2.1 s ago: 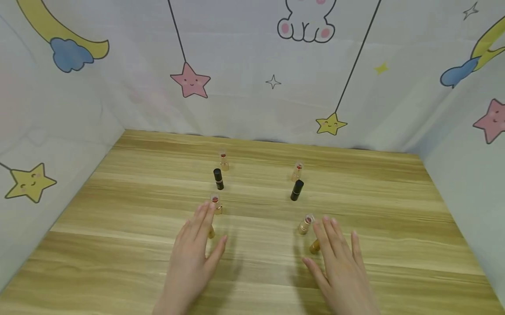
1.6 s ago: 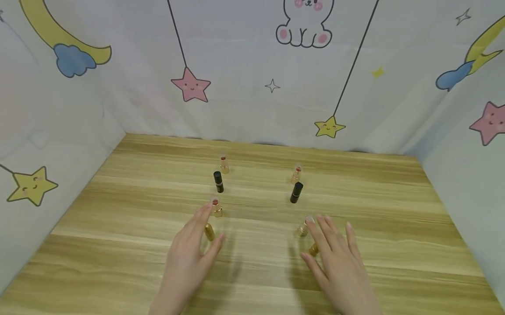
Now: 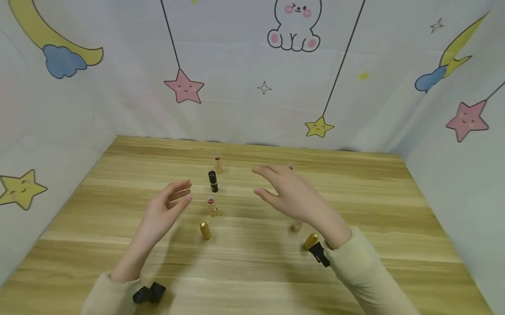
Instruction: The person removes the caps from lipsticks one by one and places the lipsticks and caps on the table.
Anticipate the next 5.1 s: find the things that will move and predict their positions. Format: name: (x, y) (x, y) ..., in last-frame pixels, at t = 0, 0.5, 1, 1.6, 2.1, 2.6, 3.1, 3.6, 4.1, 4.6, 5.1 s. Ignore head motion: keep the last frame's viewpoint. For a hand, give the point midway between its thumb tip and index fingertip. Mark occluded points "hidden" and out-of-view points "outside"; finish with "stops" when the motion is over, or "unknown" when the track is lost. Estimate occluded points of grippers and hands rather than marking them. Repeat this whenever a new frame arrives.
left hand: (189, 187) (191, 179) (195, 169) (201, 164) (210, 166) (215, 169) (217, 171) (217, 171) (216, 168) (212, 165) (212, 165)
right hand: (250, 180) (235, 163) (224, 158) (216, 154) (212, 155) (211, 157) (210, 158) (211, 159) (216, 156) stops

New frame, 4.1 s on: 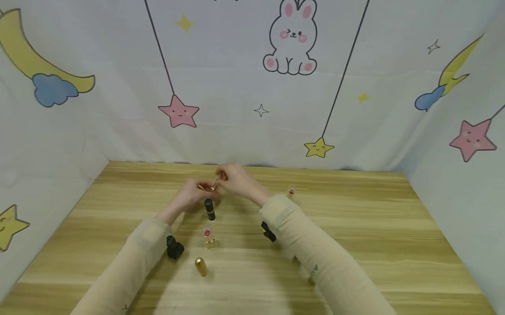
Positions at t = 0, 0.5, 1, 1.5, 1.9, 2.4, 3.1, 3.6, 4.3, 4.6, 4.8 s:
slim clear lipstick cap: (216, 184) (217, 181) (217, 180) (218, 180) (218, 182) (221, 179) (226, 174) (226, 178) (228, 188) stops
right hand: (213, 179) (215, 177) (216, 178) (217, 178) (217, 179) (220, 176) (225, 171) (225, 174) (223, 182) stops

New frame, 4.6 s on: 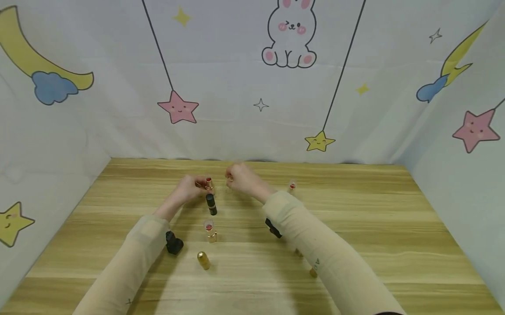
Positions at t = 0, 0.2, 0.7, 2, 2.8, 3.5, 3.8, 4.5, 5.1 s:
left hand: (207, 190) (207, 191) (207, 191) (208, 191) (203, 188) (200, 193) (198, 196) (206, 206) (211, 206)
right hand: (224, 180) (223, 181) (221, 183) (220, 183) (219, 180) (218, 178) (216, 178) (207, 186) (202, 198)

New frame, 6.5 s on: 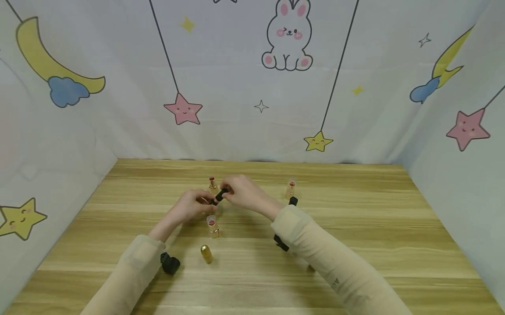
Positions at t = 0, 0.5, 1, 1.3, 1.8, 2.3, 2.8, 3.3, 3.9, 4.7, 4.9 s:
black lipstick cap: (221, 194) (221, 194) (222, 194) (223, 193) (225, 191) (228, 190) (230, 190) (232, 197) (230, 201) stops

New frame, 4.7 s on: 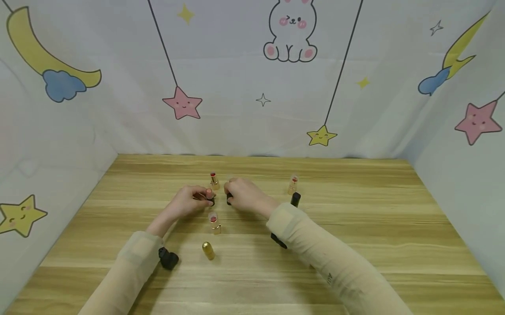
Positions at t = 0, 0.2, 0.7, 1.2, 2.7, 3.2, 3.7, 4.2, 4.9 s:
left hand: (210, 198) (210, 199) (209, 199) (208, 199) (207, 222) (212, 228) stops
right hand: (225, 197) (225, 197) (225, 198) (224, 195) (213, 210) (208, 216) stops

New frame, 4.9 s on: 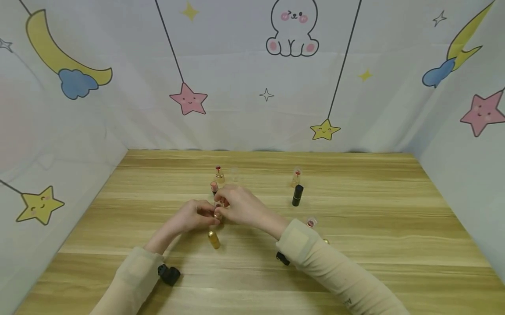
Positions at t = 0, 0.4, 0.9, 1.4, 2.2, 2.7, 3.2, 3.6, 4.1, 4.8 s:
shiny gold lipstick with red tip: (218, 216) (215, 209) (210, 200) (208, 196) (210, 197) (211, 196) (207, 195) (204, 190) (196, 189) (205, 200)
wide clear lipstick cap: (219, 207) (219, 203) (218, 196) (220, 193) (221, 193) (224, 193) (228, 189) (230, 186) (234, 184) (231, 197)
left hand: (216, 218) (213, 211) (205, 201) (203, 199) (204, 200) (205, 199) (199, 198) (197, 195) (198, 195) (205, 204)
right hand: (212, 206) (214, 202) (218, 193) (221, 191) (221, 193) (222, 192) (229, 186) (232, 182) (234, 182) (228, 195)

